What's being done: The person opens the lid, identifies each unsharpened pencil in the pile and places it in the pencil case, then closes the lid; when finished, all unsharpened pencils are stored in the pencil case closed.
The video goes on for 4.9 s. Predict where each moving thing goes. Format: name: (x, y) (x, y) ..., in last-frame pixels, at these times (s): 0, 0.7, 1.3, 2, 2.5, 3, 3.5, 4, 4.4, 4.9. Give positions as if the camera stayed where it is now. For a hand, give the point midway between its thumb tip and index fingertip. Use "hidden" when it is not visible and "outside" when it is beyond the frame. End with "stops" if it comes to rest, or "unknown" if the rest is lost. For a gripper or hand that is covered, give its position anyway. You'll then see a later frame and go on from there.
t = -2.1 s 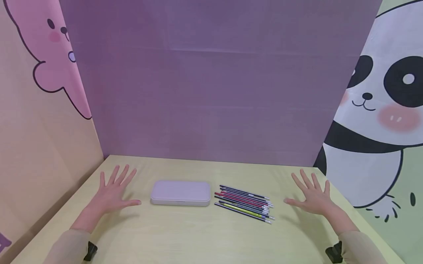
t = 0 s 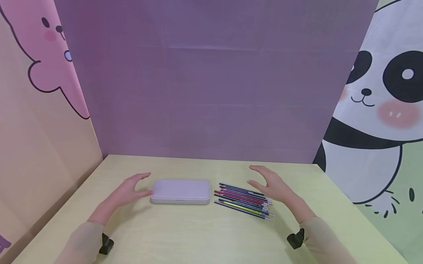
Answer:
left hand: (162, 181) (166, 187) (169, 186) (169, 189) (168, 186) stops
right hand: (256, 173) (223, 179) (200, 187) (192, 194) (192, 191) (193, 189) (192, 186) (192, 185) (193, 181) (198, 174)

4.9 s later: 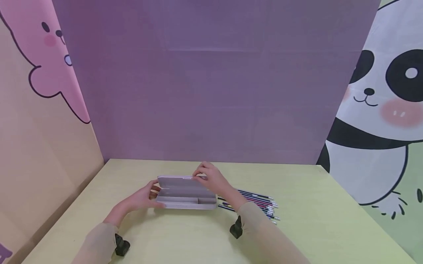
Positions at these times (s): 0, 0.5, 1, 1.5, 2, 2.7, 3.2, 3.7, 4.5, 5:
right hand: (202, 177) (214, 170) (220, 175) (220, 174) (220, 173) (219, 181) (219, 182) (219, 186) (219, 184) (224, 181)

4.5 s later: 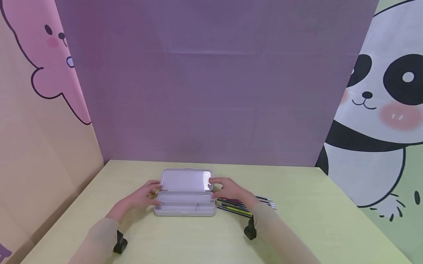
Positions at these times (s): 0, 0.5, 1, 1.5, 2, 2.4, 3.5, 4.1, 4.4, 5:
dark blue unsharpened pencil: (247, 194) (247, 194) (247, 194) (247, 194) (247, 194) (247, 194) (247, 194) (249, 190) (248, 187) (236, 185)
right hand: (218, 186) (223, 183) (237, 180) (245, 182) (253, 183) (261, 186) (267, 195) (270, 193) (269, 190) (258, 188)

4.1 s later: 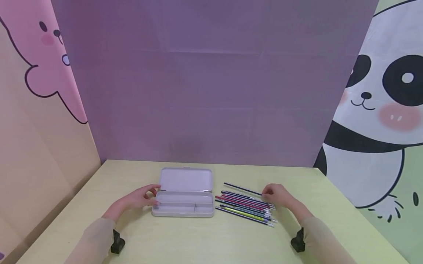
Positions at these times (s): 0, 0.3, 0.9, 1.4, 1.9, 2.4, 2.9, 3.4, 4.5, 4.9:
dark blue unsharpened pencil: (248, 191) (246, 187) (234, 185) (220, 186) (208, 188) (197, 192) (188, 196) (185, 196) stops
right hand: (268, 193) (268, 191) (257, 188) (244, 188) (232, 188) (223, 191) (213, 192) (209, 194) (212, 190) (219, 188)

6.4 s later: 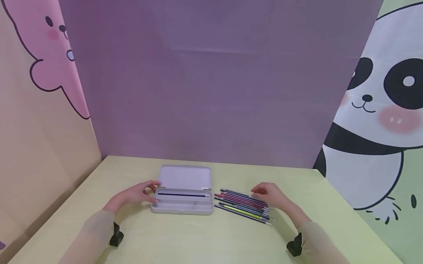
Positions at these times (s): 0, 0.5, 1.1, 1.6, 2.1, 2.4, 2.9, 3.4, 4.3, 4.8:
dark blue unsharpened pencil: (245, 197) (245, 197) (245, 196) (245, 196) (243, 189) (240, 188) (229, 187) (216, 186) (192, 190) (186, 194)
right hand: (258, 191) (264, 196) (265, 197) (265, 197) (264, 192) (262, 190) (252, 188) (239, 187) (217, 189) (210, 191)

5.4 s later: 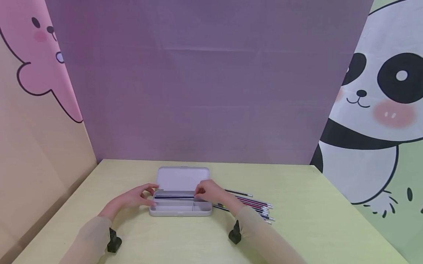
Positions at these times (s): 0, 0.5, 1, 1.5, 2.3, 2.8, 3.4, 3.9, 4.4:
right hand: (204, 194) (204, 194) (204, 194) (208, 191) (222, 189) (233, 190) (250, 192) (258, 195) (261, 199)

